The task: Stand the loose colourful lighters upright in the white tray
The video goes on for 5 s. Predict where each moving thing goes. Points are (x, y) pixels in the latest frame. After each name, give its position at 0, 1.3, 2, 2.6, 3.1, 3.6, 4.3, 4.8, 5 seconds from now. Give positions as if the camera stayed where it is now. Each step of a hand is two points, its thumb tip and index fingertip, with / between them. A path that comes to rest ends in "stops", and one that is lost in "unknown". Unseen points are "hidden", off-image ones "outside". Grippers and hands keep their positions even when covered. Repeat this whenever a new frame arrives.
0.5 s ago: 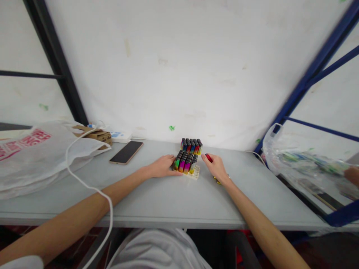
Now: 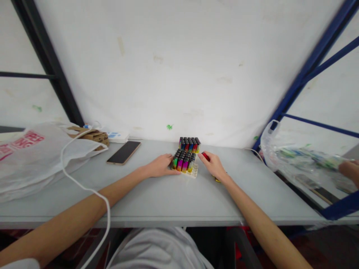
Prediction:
red and gold lighter: (206, 157) (190, 166) stops
dark and gold lighter: (215, 171) (215, 171) (213, 159) (209, 158) (207, 157) (206, 156) (198, 161) stops
right hand: (199, 154)/(204, 162) (203, 163)/(205, 166) (211, 156)/(213, 158) (205, 150)/(209, 159) (202, 155)/(207, 162) (201, 153)/(203, 160) (196, 158)/(201, 165) (198, 165)/(200, 165) (214, 171)/(215, 170)

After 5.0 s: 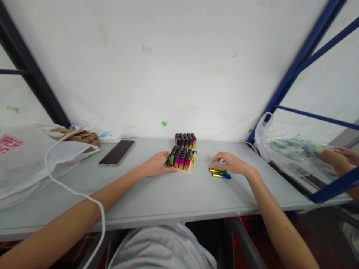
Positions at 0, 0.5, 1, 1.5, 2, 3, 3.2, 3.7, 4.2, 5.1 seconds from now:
green and gold lighter: (218, 171) (215, 152) (204, 148) (205, 151) (205, 151) (194, 158) stops
blue and gold lighter: (222, 176) (222, 176) (222, 176) (222, 176) (222, 176) (222, 176) (222, 176) (216, 168) (200, 148) (205, 150)
right hand: (211, 166)/(211, 165) (213, 152)/(212, 152) (201, 139)/(200, 147) (198, 148)/(203, 156) (198, 149)/(204, 156) (191, 157)/(199, 164) (192, 160)/(199, 166) (214, 170)/(214, 166) (198, 144)/(200, 153) (201, 148)/(206, 156)

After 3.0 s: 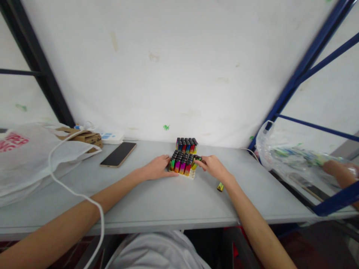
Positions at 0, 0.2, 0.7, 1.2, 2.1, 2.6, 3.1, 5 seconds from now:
blue and gold lighter: (221, 186) (221, 186) (217, 174) (203, 152) (208, 155) (206, 153) (197, 165) hidden
right hand: (192, 161)/(200, 169) (193, 164)/(200, 170) (215, 175)/(214, 171) (200, 148)/(202, 157) (202, 153)/(207, 161) (202, 152)/(205, 159) (195, 164)/(199, 171) (200, 136)/(192, 143)

